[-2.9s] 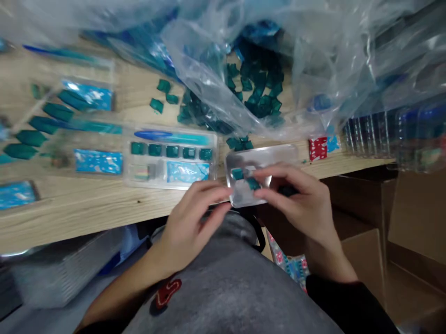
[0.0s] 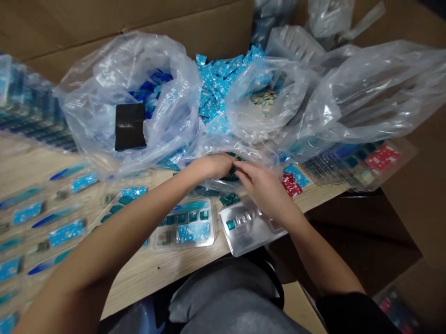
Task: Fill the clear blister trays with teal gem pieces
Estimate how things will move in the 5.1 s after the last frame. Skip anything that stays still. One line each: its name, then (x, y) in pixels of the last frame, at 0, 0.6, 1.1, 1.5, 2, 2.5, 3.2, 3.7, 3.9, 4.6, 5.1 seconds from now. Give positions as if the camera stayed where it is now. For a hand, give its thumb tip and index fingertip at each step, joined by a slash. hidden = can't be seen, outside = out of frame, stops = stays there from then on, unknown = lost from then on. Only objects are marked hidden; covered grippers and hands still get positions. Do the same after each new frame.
handful of teal gems: hidden (243, 171) (259, 208) (265, 238) hidden hidden (274, 240) (276, 220) (277, 215) (282, 239) (276, 234)
teal gem piece: hidden hidden hidden hidden hidden hidden (253, 228) (258, 213) stops
left hand: (232, 174)/(235, 172) (244, 176)/(251, 165) (233, 204)/(235, 198) (238, 230)/(242, 235) (232, 172)/(234, 174) (228, 169)/(231, 168) (251, 230)/(251, 236) (235, 236)/(242, 234) (235, 233)/(241, 231) (250, 242)/(255, 237) (200, 212)/(199, 206)
right hand: (237, 172)/(228, 167) (252, 146)/(235, 154) (246, 205)/(242, 185) (242, 241)/(237, 220) (259, 220)/(246, 211) (254, 220)/(244, 211) (251, 242)/(248, 226) (265, 213)/(253, 208) (263, 218)/(252, 204) (259, 247)/(249, 225) (269, 228)/(260, 220)

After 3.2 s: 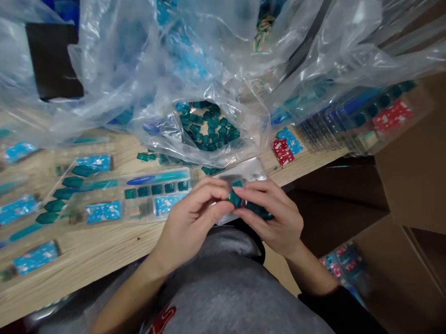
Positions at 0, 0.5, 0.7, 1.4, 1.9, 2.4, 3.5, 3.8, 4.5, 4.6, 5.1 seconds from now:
handful of teal gems: (259, 211) (265, 189) (266, 183) (269, 209) (263, 203) (243, 212) (278, 200) (278, 199) (266, 203) (265, 206) (276, 208)
teal gem piece: (235, 198) (246, 182) stops
left hand: (234, 200)/(233, 206) (217, 206)/(225, 205) (217, 203)/(224, 201) (232, 213)/(237, 207) (174, 181)/(173, 174) (227, 218)/(231, 201) (224, 196)/(231, 180) (224, 194)/(228, 187) (259, 216)/(264, 196) (266, 216)/(272, 200) (246, 208)/(254, 199)
right hand: (233, 213)/(228, 196) (253, 183)/(240, 178) (250, 187)/(239, 172) (241, 218)/(231, 194) (255, 197)/(246, 189) (236, 199)/(222, 182) (277, 184)/(270, 183) (278, 185)/(270, 181) (267, 188)/(256, 179) (267, 184)/(254, 178) (259, 215)/(254, 203)

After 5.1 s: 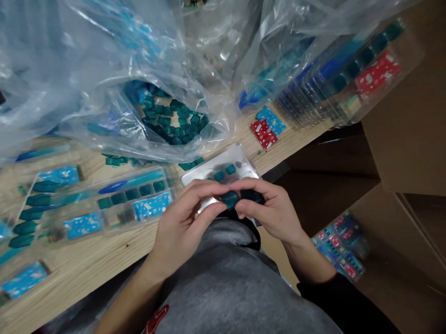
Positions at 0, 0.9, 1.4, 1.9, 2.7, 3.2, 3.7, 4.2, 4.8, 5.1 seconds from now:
clear blister tray: (220, 178) (221, 181) (206, 187) (11, 231) (11, 208) stops
handful of teal gems: (251, 197) (283, 167) (257, 181) (229, 196) (172, 227) (200, 211) (208, 210) (199, 214) hidden hidden
teal gem piece: (231, 169) (229, 169) (219, 171) hidden hidden hidden hidden hidden hidden hidden
teal gem piece: hidden hidden hidden hidden hidden hidden hidden (199, 214) (211, 178) (216, 176)
left hand: (221, 201)/(227, 190) (218, 210)/(221, 216) (216, 214)/(223, 208) (36, 257)/(41, 240) (173, 221)/(169, 201) (166, 205)/(167, 196) (135, 190)/(147, 173) (191, 218)/(194, 223) (191, 139)/(197, 120) (191, 140)/(197, 120)
right hand: (232, 206)/(226, 195) (255, 173)/(248, 157) unknown

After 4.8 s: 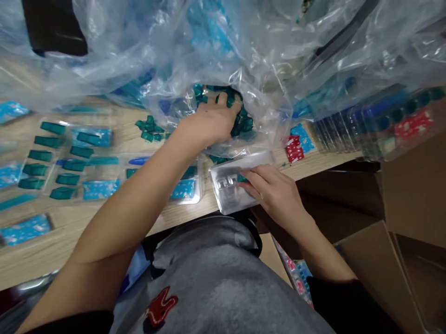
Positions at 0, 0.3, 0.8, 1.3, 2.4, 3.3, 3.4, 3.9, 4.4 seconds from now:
handful of teal gems: hidden hidden hidden (234, 142) (282, 189) (274, 201) (263, 204) (250, 210) (269, 200)
teal gem piece: hidden hidden hidden hidden hidden (223, 197) (223, 199) (225, 211) (219, 183)
left hand: (226, 136)/(236, 120) (226, 137)/(235, 120) (228, 128)/(238, 128) (246, 151)/(253, 141) (219, 188)/(226, 181) (223, 202)/(228, 195) (224, 203)/(230, 195) (218, 216)/(231, 205) (221, 190)/(232, 178)
right hand: (241, 182)/(238, 177) (245, 181)/(240, 176) (277, 183)/(275, 160) (266, 139)/(237, 149) (278, 181)/(273, 171) (259, 192)/(257, 198) (244, 202)/(244, 202) (232, 206)/(231, 207) (259, 189)/(254, 194)

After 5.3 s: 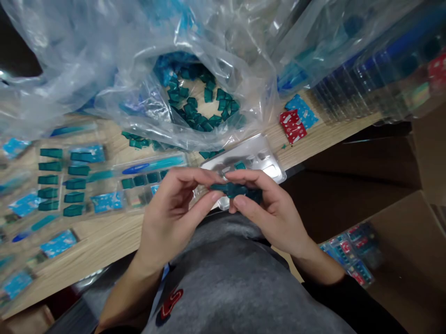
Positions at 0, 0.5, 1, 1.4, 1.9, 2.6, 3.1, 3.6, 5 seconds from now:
handful of teal gems: (247, 194) (257, 201) (261, 211) (261, 208) (260, 205) (276, 176) (287, 154) (257, 190) (294, 172)
teal gem piece: (222, 188) (230, 199) (232, 200) (238, 205) (238, 204) (248, 162) (252, 161) stops
teal gem piece: hidden hidden hidden hidden hidden hidden hidden (237, 189) (229, 174)
left hand: (218, 189)/(218, 182) (212, 211)/(222, 215) (219, 208)/(221, 197) (226, 213)/(235, 214) (237, 213)/(236, 208) (234, 215)/(234, 208) (213, 201)/(223, 193) (227, 196)/(232, 182) (227, 181)/(235, 170)
right hand: (228, 198)/(220, 176) (231, 210)/(228, 189) (237, 211)/(229, 196) (239, 211)/(232, 198) (243, 207)/(235, 197) (266, 166)/(241, 162) (262, 160)/(250, 137) (238, 195)/(219, 153) (281, 176)/(280, 145)

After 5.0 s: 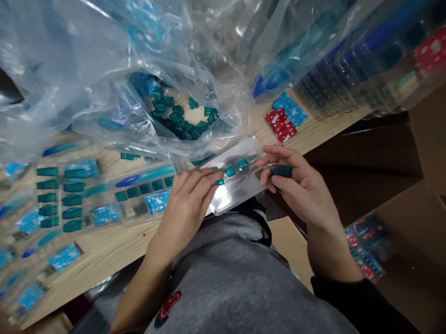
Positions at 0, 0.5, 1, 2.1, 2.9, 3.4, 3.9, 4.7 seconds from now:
clear blister tray: (233, 176) (233, 176) (233, 176) (233, 176) (233, 176) (225, 196) outside hidden
handful of teal gems: (281, 174) (281, 174) (251, 195) hidden hidden hidden (227, 208) (165, 245)
teal gem piece: (231, 172) (231, 172) (231, 172) (231, 172) (231, 172) (224, 181) (55, 205) hidden
teal gem piece: (205, 186) (205, 186) (205, 186) (205, 186) (205, 186) (189, 192) (28, 239) hidden
teal gem piece: (242, 164) (242, 164) (242, 164) (242, 164) (242, 164) (242, 177) hidden hidden
teal gem piece: (219, 180) (218, 178) hidden (216, 179) (216, 179) (206, 187) (44, 221) hidden
teal gem piece: hidden hidden hidden (262, 156) (249, 160) (258, 172) hidden hidden
left hand: (216, 187)/(223, 175) (220, 183)/(222, 174) (233, 203)/(243, 185) (232, 211)/(232, 204) (230, 203)/(230, 212) (227, 226)/(231, 219) (70, 244)/(71, 224) (181, 241)/(180, 227)
right hand: (269, 179)/(264, 149) (271, 178)/(265, 146) (245, 205)/(234, 147) (264, 161)/(256, 156) (250, 165)/(243, 157) (276, 192)/(263, 160) (220, 208)/(208, 177) (173, 255)/(98, 218)

